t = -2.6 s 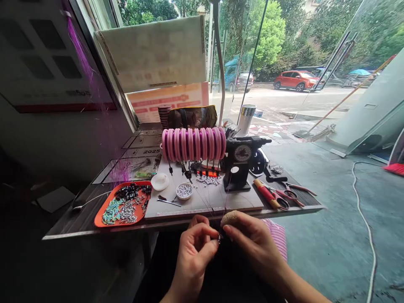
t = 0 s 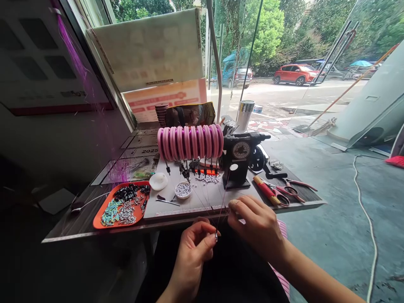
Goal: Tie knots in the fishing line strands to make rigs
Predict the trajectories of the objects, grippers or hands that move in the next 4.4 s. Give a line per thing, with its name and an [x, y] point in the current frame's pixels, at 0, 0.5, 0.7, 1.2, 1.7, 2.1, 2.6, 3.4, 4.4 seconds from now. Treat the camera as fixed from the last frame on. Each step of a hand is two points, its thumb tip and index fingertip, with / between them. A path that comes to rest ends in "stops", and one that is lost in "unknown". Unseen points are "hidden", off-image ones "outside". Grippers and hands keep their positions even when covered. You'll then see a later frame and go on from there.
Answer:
thin metal needle: [169, 202] [169, 202] [169, 202] [169, 202] [169, 202] [169, 202] [169, 202] [169, 202] [184, 239]
purple fishing line strand with small fittings: [218, 231] [218, 230] [217, 228] [216, 228] [217, 229] [218, 229] [217, 226] [175, 234] [184, 238]
left hand: [219, 233]/[216, 234] [218, 231]/[215, 231] [217, 230]/[214, 229] [218, 231]/[214, 230] [219, 232]/[215, 233] [216, 232]/[217, 233] [217, 222]/[217, 231] [180, 235]/[173, 247] [176, 234]/[178, 234]
right hand: [235, 207]/[230, 217] [237, 209]/[232, 219] [240, 215]/[235, 224] [241, 222]/[237, 229] [237, 224]/[242, 230] [230, 212]/[234, 219] [229, 214]/[233, 221] [186, 223]/[176, 220] [195, 234]/[193, 234]

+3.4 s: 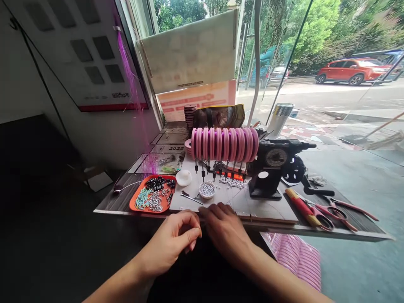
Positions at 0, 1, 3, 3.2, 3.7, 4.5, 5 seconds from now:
pink-handled pliers: [347, 206] [347, 206] [284, 259] [214, 277] [198, 273] [184, 263] [352, 209]
thin metal needle: [193, 199] [206, 233] [182, 266] [180, 271] [182, 273] [188, 284] [184, 278]
purple fishing line strand with small fittings: [201, 226] [211, 231] [187, 254] [187, 255] [184, 255] [187, 261] [188, 257]
left hand: [209, 227]/[201, 237] [205, 226]/[206, 227] [183, 282]/[188, 297] [184, 283]/[191, 295] [183, 285]/[191, 299] [193, 299]/outside unknown
right hand: [210, 219]/[200, 213] [223, 230]/[220, 230] [285, 262]/[280, 251] [224, 280]/[220, 276] [216, 267]/[214, 269] [209, 257]/[218, 258] [357, 210]/[354, 209]

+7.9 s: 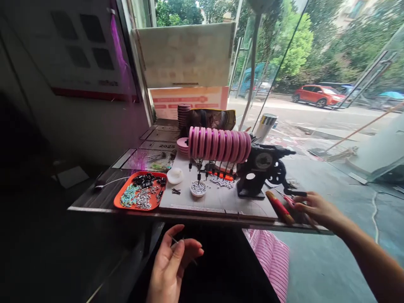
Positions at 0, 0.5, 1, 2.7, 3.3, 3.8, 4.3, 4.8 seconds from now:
pink-handled scissors: [295, 205] hidden hidden [252, 241] [276, 223] [294, 210] stops
thin metal needle: [183, 251] [187, 257] [176, 270] [177, 262] [183, 267] [187, 261] [187, 261] [190, 250]
purple fishing line strand with small fittings: [183, 239] [186, 243] [178, 254] [175, 247] [179, 247] [186, 245] [185, 249] [195, 234]
left hand: [187, 236]/[183, 228] [187, 241]/[189, 248] [175, 260]/[181, 262] [176, 249]/[178, 251] [180, 246]/[182, 252] [185, 248]/[189, 252] [188, 249]/[191, 253] [188, 247]/[189, 248]

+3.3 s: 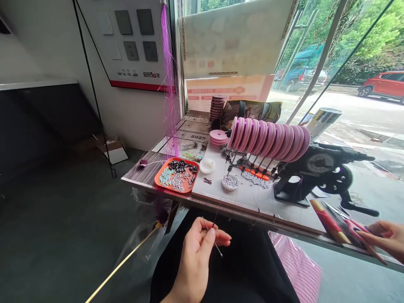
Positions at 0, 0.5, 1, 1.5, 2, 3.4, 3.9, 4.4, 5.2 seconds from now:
pink-handled scissors: [319, 231] [351, 221] stops
thin metal needle: [215, 243] [218, 239] [218, 239] [220, 230] hidden [212, 191] stops
purple fishing line strand with small fittings: [214, 225] [221, 225] [220, 227] [230, 217] [232, 214] hidden hidden [221, 238] [219, 239]
small black sleeve: hidden hidden hidden hidden hidden [211, 180] [212, 205] [219, 238] [218, 239]
left hand: [215, 224]/[216, 230] [220, 227]/[222, 231] [223, 228]/[224, 233] [222, 227]/[222, 228] [223, 181]/[223, 181] [209, 178]/[210, 180] [212, 204]/[212, 201] [221, 238]/[218, 238] [216, 239]/[217, 242]

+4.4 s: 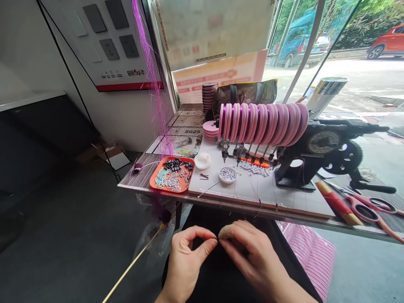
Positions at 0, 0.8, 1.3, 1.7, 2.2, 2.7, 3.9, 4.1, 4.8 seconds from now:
left hand: [218, 239]/[216, 239] [214, 240]/[215, 244] [212, 240]/[217, 246] [210, 239]/[216, 244] [209, 239]/[215, 245] [212, 240]/[215, 246] [211, 241]/[219, 250] [211, 241]/[219, 251] [213, 242]/[217, 253]

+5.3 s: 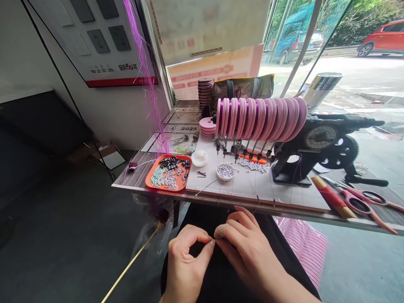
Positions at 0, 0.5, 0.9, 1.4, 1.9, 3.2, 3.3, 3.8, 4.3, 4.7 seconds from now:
purple fishing line strand with small fittings: [215, 240] [215, 238] [215, 239] [215, 240] [216, 237] [238, 190] [238, 190] [240, 191] [243, 191] [244, 191]
small black sleeve: hidden hidden hidden hidden [216, 237] hidden hidden [236, 191] stops
left hand: [211, 238]/[213, 249] [213, 238]/[215, 247] [212, 239]/[214, 249] [212, 237]/[214, 247] [212, 237]/[212, 246] [229, 213]/[236, 211] [231, 213]/[238, 209] [235, 216]/[240, 189] stops
right hand: [220, 235]/[217, 243] [222, 233]/[219, 245] [222, 234]/[220, 246] [221, 233]/[218, 246] [223, 233]/[219, 237] [248, 190]/[245, 193] [248, 189]/[244, 192] [251, 187]/[245, 192] [252, 187]/[247, 191] [252, 188]/[250, 192]

